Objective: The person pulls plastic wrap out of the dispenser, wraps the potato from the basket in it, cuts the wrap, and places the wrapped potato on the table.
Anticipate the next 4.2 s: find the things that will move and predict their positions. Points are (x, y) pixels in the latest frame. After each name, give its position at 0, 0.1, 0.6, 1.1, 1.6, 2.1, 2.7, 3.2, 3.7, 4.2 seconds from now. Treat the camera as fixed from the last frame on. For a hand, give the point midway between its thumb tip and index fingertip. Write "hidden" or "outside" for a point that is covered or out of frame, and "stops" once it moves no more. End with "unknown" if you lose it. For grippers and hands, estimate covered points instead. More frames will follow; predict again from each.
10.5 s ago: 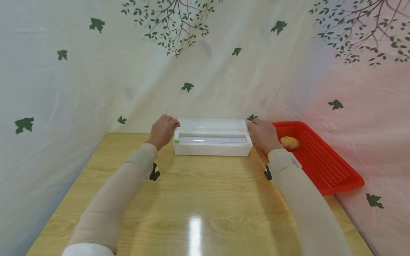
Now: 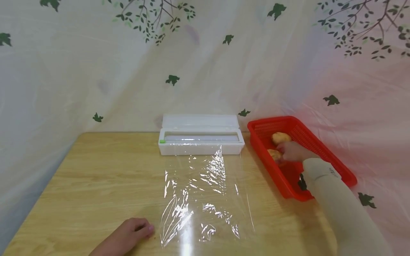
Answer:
yellow potato: (275, 155) (276, 155) (283, 150) (284, 149) (277, 147) (266, 155) (243, 177) (224, 196) (208, 213) (206, 215)
left hand: (152, 233) (152, 232) (153, 232) (153, 231) (153, 230) (152, 230) (152, 230) (153, 230) (153, 229) (163, 213)
right hand: (277, 157) (278, 157) (285, 150) (287, 149) (281, 146) (268, 154) (245, 177) (227, 198) (213, 213) (213, 216)

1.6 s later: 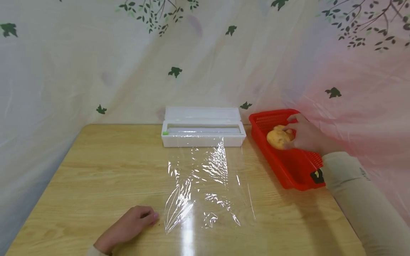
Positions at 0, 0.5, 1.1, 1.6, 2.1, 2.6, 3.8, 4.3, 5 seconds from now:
yellow potato: (279, 139) (267, 147) (245, 169) (226, 186) (210, 202) (209, 204) (208, 203) (209, 202) (207, 199)
left hand: (157, 219) (156, 218) (156, 218) (157, 218) (157, 218) (166, 202) (170, 206) (180, 207) (175, 202)
right hand: (282, 139) (270, 146) (247, 168) (229, 189) (215, 203) (215, 205) (213, 202) (212, 202) (212, 198)

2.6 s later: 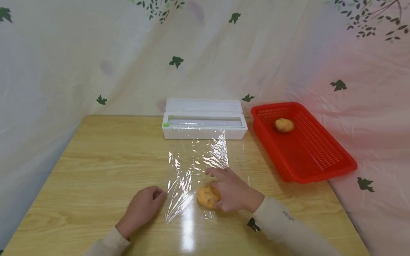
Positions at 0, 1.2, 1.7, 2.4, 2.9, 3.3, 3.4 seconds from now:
clear plastic wrap sheet: (207, 174) (208, 171) (209, 170) (207, 168) (206, 164) (206, 159) (205, 159)
yellow potato: (209, 197) (208, 195) (210, 195) (208, 192) (207, 191) (209, 188) (210, 187)
left hand: (167, 194) (170, 198) (181, 199) (175, 194) (204, 201) (206, 191) (206, 190)
right hand: (215, 198) (213, 195) (212, 194) (212, 191) (209, 192) (207, 189) (208, 188)

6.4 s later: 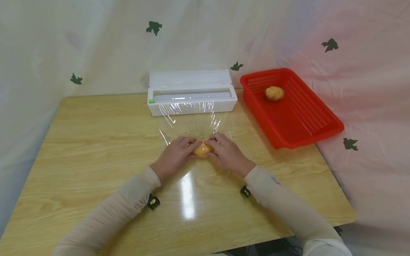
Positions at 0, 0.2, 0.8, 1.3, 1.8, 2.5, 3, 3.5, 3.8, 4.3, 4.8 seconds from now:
clear plastic wrap sheet: (195, 127) (196, 126) (196, 122) (196, 121) (195, 118) (195, 115) (195, 112) (195, 110) (196, 110) (196, 111) (193, 114)
yellow potato: (203, 149) (204, 148) (204, 142) (202, 136) (203, 131) (201, 126) (202, 118) (204, 116) (203, 116) (201, 116) hidden
left hand: (201, 149) (201, 147) (201, 142) (197, 134) (199, 130) (199, 126) (199, 121) (199, 114) (201, 115) (197, 110) (194, 111)
right hand: (207, 148) (208, 145) (207, 140) (203, 137) (203, 132) (200, 126) (199, 119) (200, 117) (200, 116) (203, 114) (194, 102)

